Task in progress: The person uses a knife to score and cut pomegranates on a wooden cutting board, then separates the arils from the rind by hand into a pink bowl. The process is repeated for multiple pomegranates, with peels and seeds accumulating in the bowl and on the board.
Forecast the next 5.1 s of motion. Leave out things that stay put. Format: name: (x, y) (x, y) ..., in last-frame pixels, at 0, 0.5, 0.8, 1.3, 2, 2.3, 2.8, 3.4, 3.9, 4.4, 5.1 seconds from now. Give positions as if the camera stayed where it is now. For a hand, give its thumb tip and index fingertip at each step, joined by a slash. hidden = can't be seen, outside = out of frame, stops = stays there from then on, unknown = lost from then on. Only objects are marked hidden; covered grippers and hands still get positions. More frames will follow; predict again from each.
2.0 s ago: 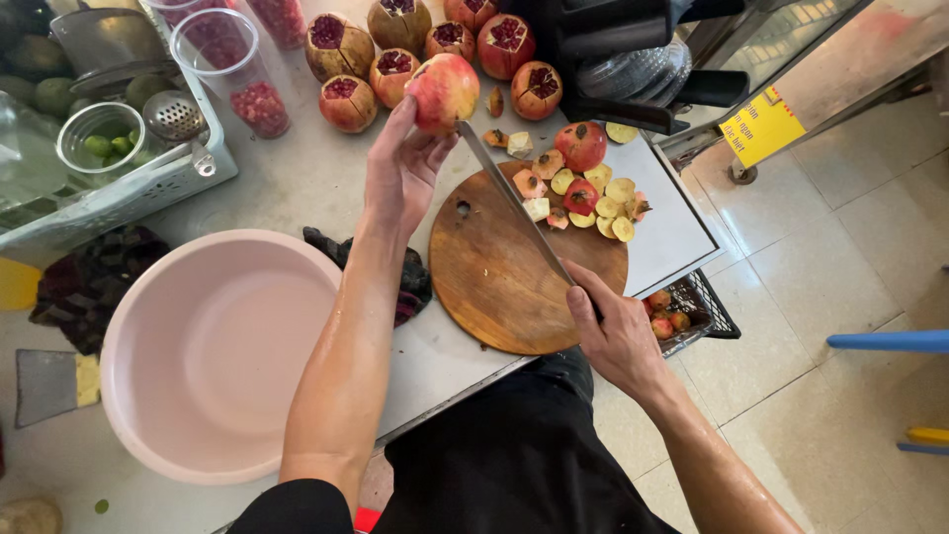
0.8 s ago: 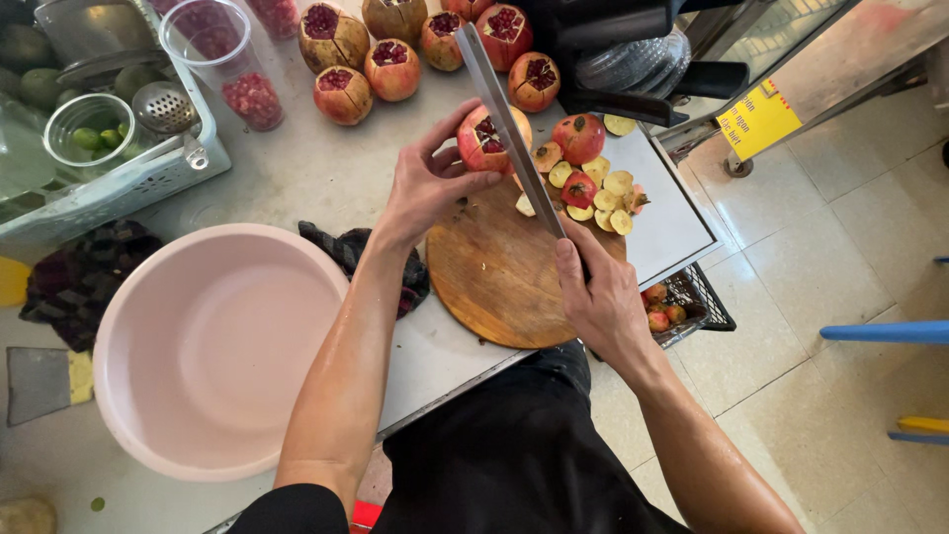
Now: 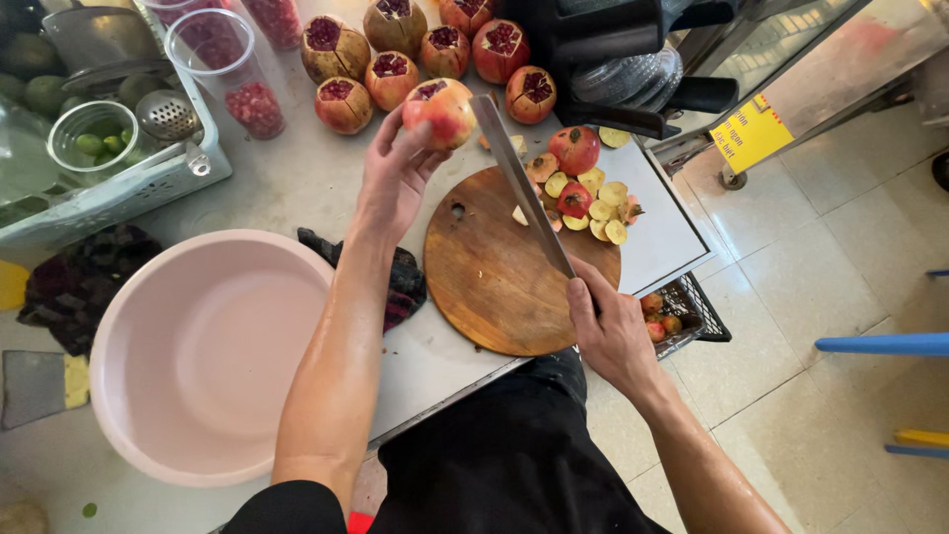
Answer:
cleaver with wooden handle: (538, 212) (524, 189) (524, 185) (521, 168) (535, 207) (528, 195) (525, 190) (524, 227) (527, 195) (518, 185) (515, 212)
red-yellow pomegranate: (439, 114) (468, 134) (474, 138) (489, 151) (440, 120) (455, 125) (465, 126) (437, 102) (462, 135) (466, 139) (439, 124)
left hand: (421, 125)/(419, 91) (480, 176)/(454, 101) (489, 179)/(459, 92) (497, 192)/(475, 113) (462, 154)/(427, 85) (468, 166)/(441, 88) (470, 160)/(448, 91) (413, 113)/(410, 87) (478, 176)/(445, 100) (480, 175)/(449, 106) (444, 144)/(421, 100)
right hand: (571, 280)/(565, 251) (554, 259)/(551, 231) (555, 256)/(551, 227) (550, 241)/(548, 215) (567, 271)/(561, 247) (556, 259)/(551, 237) (553, 259)/(552, 232) (552, 286)/(552, 257) (557, 264)/(554, 238) (546, 255)/(544, 224) (544, 269)/(545, 244)

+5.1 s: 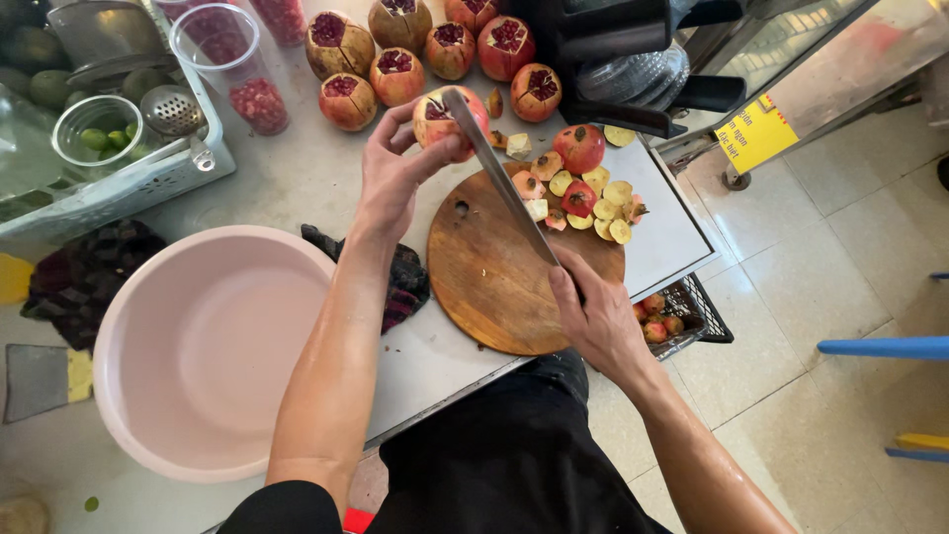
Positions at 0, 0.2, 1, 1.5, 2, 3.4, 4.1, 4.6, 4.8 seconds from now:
cleaver with wooden handle: (522, 212) (532, 239) (491, 232) (505, 233) stops
red-yellow pomegranate: (449, 123) (417, 98) (288, 208) (236, 299) (312, 263) (279, 250) (249, 261) (238, 260) (247, 273)
pink plastic bowl: (222, 353) (222, 353) (222, 353) (252, 345) (306, 291) (259, 289) stops
left hand: (454, 143)/(432, 99) (394, 105)/(403, 95) (324, 220)/(259, 181) (268, 297)/(202, 282) (355, 264)/(279, 245) (217, 234)/(261, 226) (188, 219)/(248, 226) (169, 227)/(230, 231) (197, 230)/(249, 233)
right hand: (552, 270)/(553, 245) (564, 292)/(560, 266) (504, 277)/(509, 228) (340, 298)/(335, 247) (367, 203)/(363, 171) (296, 201)/(285, 207) (265, 227)/(255, 217) (297, 263)/(296, 250) (267, 238)/(269, 225)

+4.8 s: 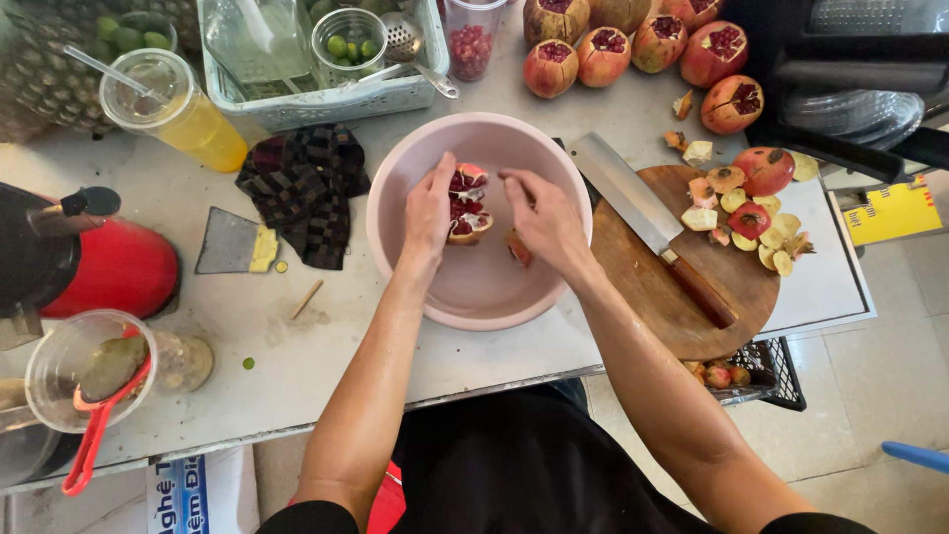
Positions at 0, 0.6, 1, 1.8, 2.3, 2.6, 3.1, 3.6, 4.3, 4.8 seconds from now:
red-yellow pomegranate: (466, 203) (477, 201) (463, 198) (447, 202) (470, 201) (483, 195) (473, 184) (455, 187) (464, 189) (512, 248)
left hand: (446, 153)/(472, 168) (442, 152)/(477, 168) (456, 142)/(465, 165) (404, 154)/(454, 177) (437, 144)/(481, 178) (477, 155)/(470, 193) (420, 153)/(470, 177) (425, 145)/(449, 169) (449, 167)/(431, 163) (459, 147)/(453, 138)
right hand: (507, 177)/(501, 165) (524, 164)/(500, 162) (503, 216)/(502, 203) (536, 167)/(516, 160) (504, 178)/(497, 171) (493, 182)/(486, 171) (541, 153)/(514, 158) (489, 204)/(489, 177) (539, 83)/(569, 27) (538, 104)/(576, 52)

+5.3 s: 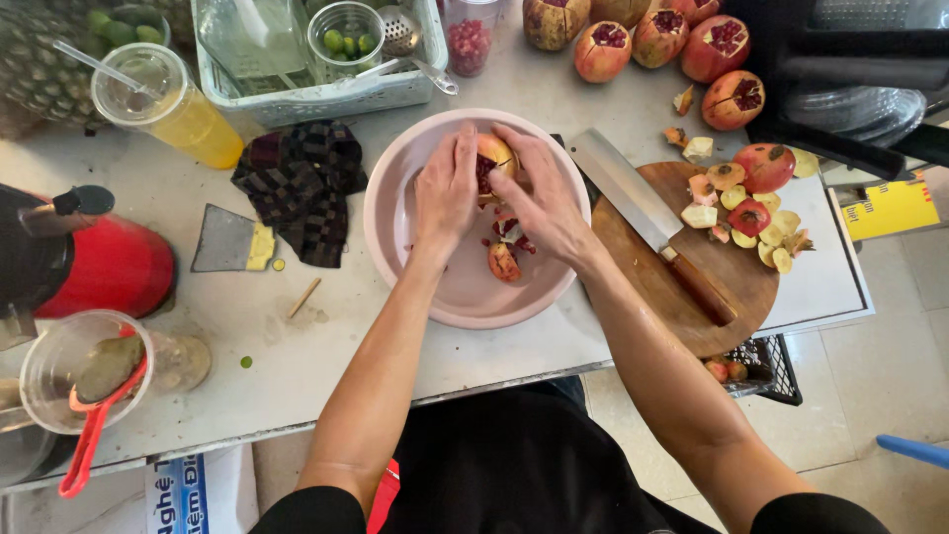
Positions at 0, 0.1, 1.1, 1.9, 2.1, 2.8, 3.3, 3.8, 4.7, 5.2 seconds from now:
orange-red pomegranate: (489, 163) (492, 174) (492, 186) (488, 192) (481, 187) (479, 207) (475, 190) (458, 179) (485, 184) (481, 172)
left hand: (468, 132)/(480, 144) (474, 137)/(481, 156) (444, 151)/(468, 145) (445, 146)/(474, 164) (426, 141)/(463, 156) (484, 156)/(480, 180) (429, 133)/(466, 145) (426, 134)/(460, 148) (471, 138)/(482, 160) (438, 146)/(469, 163)
right hand: (492, 178)/(498, 127) (495, 168)/(496, 136) (544, 149)/(503, 152) (538, 150)/(501, 161) (553, 151)/(512, 155) (503, 179)/(495, 160) (534, 161)/(515, 157) (500, 199)/(498, 176) (499, 161)/(493, 152) (534, 146)/(501, 148)

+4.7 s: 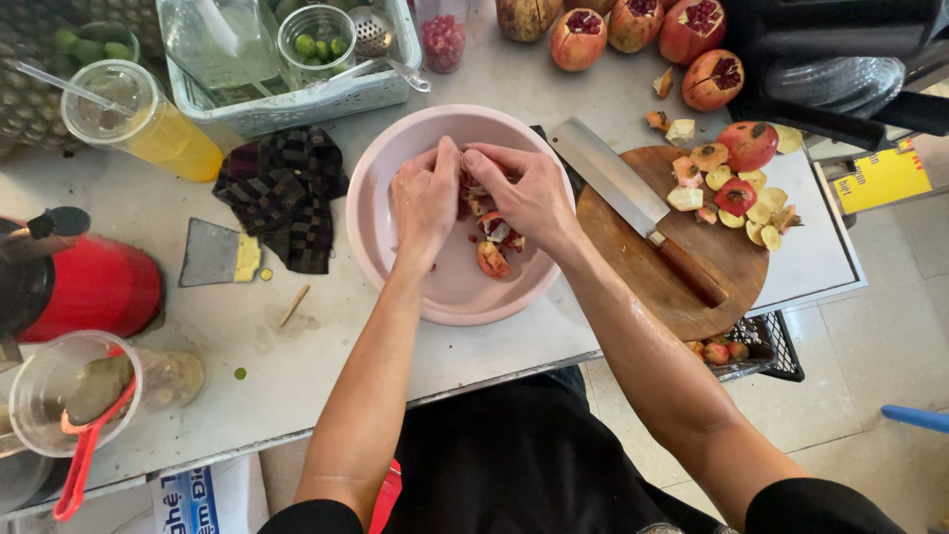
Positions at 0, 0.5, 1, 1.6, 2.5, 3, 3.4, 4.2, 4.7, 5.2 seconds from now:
orange-red pomegranate: (463, 181) (459, 169) (408, 166) (463, 184) (447, 170) (442, 239) stops
orange-red pomegranate: (578, 39) (578, 39) (578, 39) (578, 39) (578, 39) (587, 34) (588, 38) (486, 146) (478, 173) (465, 176)
left hand: (446, 135)/(460, 157) (415, 146)/(448, 161) (369, 142)/(417, 142) (419, 135)/(457, 146) (441, 136)/(445, 130) (464, 140)/(470, 120) (473, 110)/(475, 103) (456, 116)/(468, 130) (444, 128)/(460, 152) (465, 146)/(458, 165)
right hand: (474, 156)/(469, 148) (510, 139)/(478, 143) (498, 158)/(483, 150) (457, 180)/(452, 160) (486, 180)/(481, 171) (563, 49)/(603, 12) (558, 63)/(614, 14) (488, 147)/(492, 113) (502, 131)/(483, 132) (494, 143)/(475, 125)

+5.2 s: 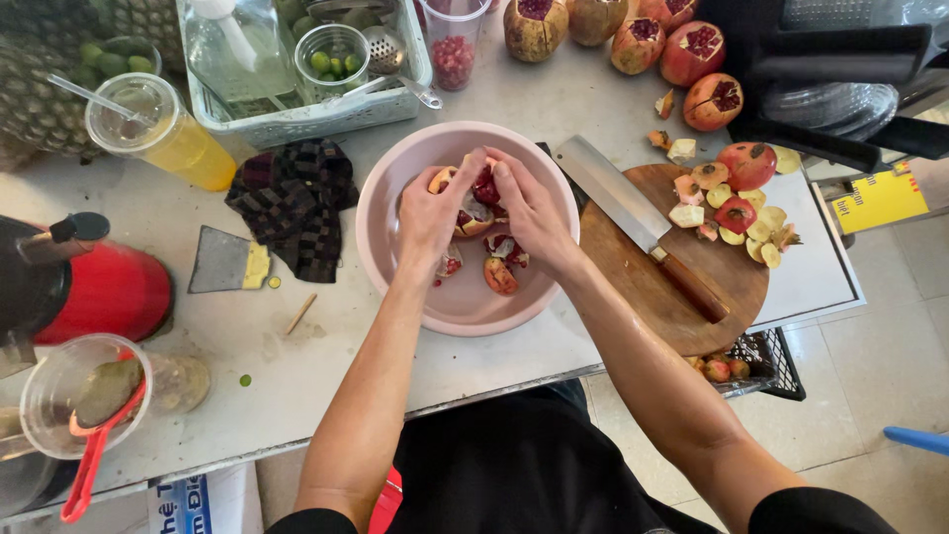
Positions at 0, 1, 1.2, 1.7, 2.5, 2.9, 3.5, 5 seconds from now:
orange-red pomegranate: (472, 197) (468, 193) (453, 190) (473, 212) (445, 191) (476, 185) (447, 185) (474, 204)
left hand: (472, 168)/(464, 185) (431, 150)/(453, 156) (425, 149)/(438, 159) (449, 150)/(462, 175) (409, 146)/(439, 156) (453, 155)/(466, 174) (400, 152)/(433, 148) (441, 145)/(458, 200)
right hand: (500, 166)/(481, 148) (531, 194)/(503, 167) (521, 196)/(502, 175) (487, 179)/(480, 158) (475, 196)/(479, 151) (474, 174)/(468, 158) (525, 159)/(498, 144) (478, 177)/(467, 170)

